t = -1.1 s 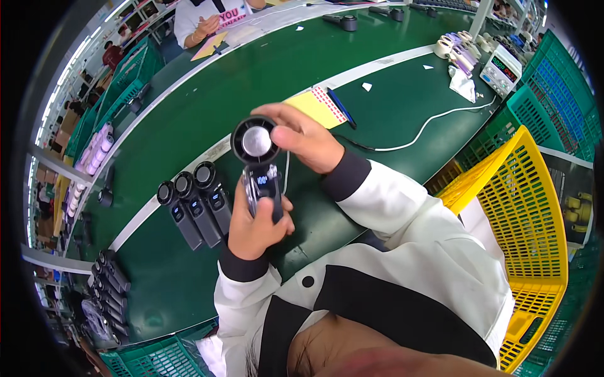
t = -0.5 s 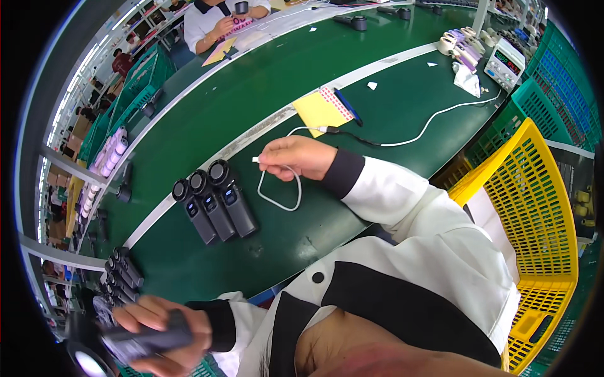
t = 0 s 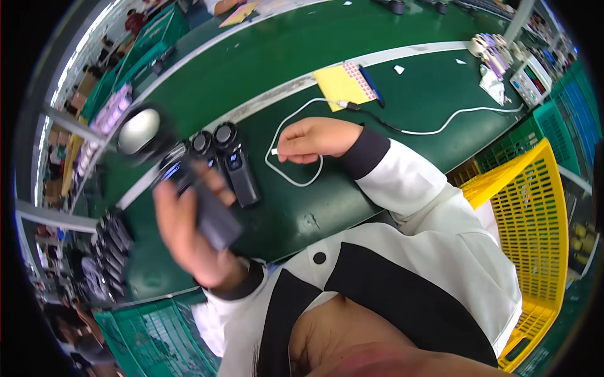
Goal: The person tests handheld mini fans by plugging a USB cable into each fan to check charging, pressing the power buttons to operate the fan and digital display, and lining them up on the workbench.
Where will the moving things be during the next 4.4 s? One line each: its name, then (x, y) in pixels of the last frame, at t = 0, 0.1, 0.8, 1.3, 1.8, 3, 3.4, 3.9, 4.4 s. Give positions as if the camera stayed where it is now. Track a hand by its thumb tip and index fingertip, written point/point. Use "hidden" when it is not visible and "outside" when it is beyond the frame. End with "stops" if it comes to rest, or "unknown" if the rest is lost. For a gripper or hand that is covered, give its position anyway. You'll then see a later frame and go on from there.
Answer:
black handheld mini fan: (179, 177) (225, 165) (246, 170) (252, 165) (252, 165) (261, 40) stops
white USB charging cable: (318, 172) (313, 172) (284, 119) (287, 115) (283, 119) (329, 163) (330, 165) (332, 157) hidden
black handheld mini fan: hidden hidden hidden hidden hidden (214, 43) (214, 43) (202, 55) (193, 46)
left hand: (190, 200)/(193, 173) (228, 175)/(233, 156) (260, 193)/(261, 154) (269, 188)/(253, 147) (272, 187)/(262, 148) (256, 78)/(261, 76) (241, 121)/(223, 117) (206, 75)/(181, 79) (194, 69)/(178, 71)
right hand: (281, 147)/(282, 158) (278, 144)/(280, 153) (285, 173)/(297, 177) (284, 167)/(297, 172) (286, 167)/(291, 177) (295, 114)/(296, 126) (293, 115)/(295, 128) (300, 110)/(301, 120) unknown

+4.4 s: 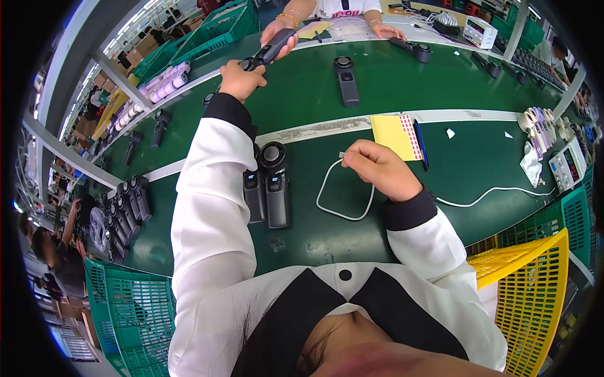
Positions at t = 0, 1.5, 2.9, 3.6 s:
white USB charging cable: hidden (321, 233) (294, 203) (295, 201)
black handheld mini fan: (264, 55) (215, 255) (126, 333) (111, 336)
left hand: (260, 76)/(243, 72) (238, 230)/(223, 186) (167, 307)/(140, 293) (143, 315)/(127, 293)

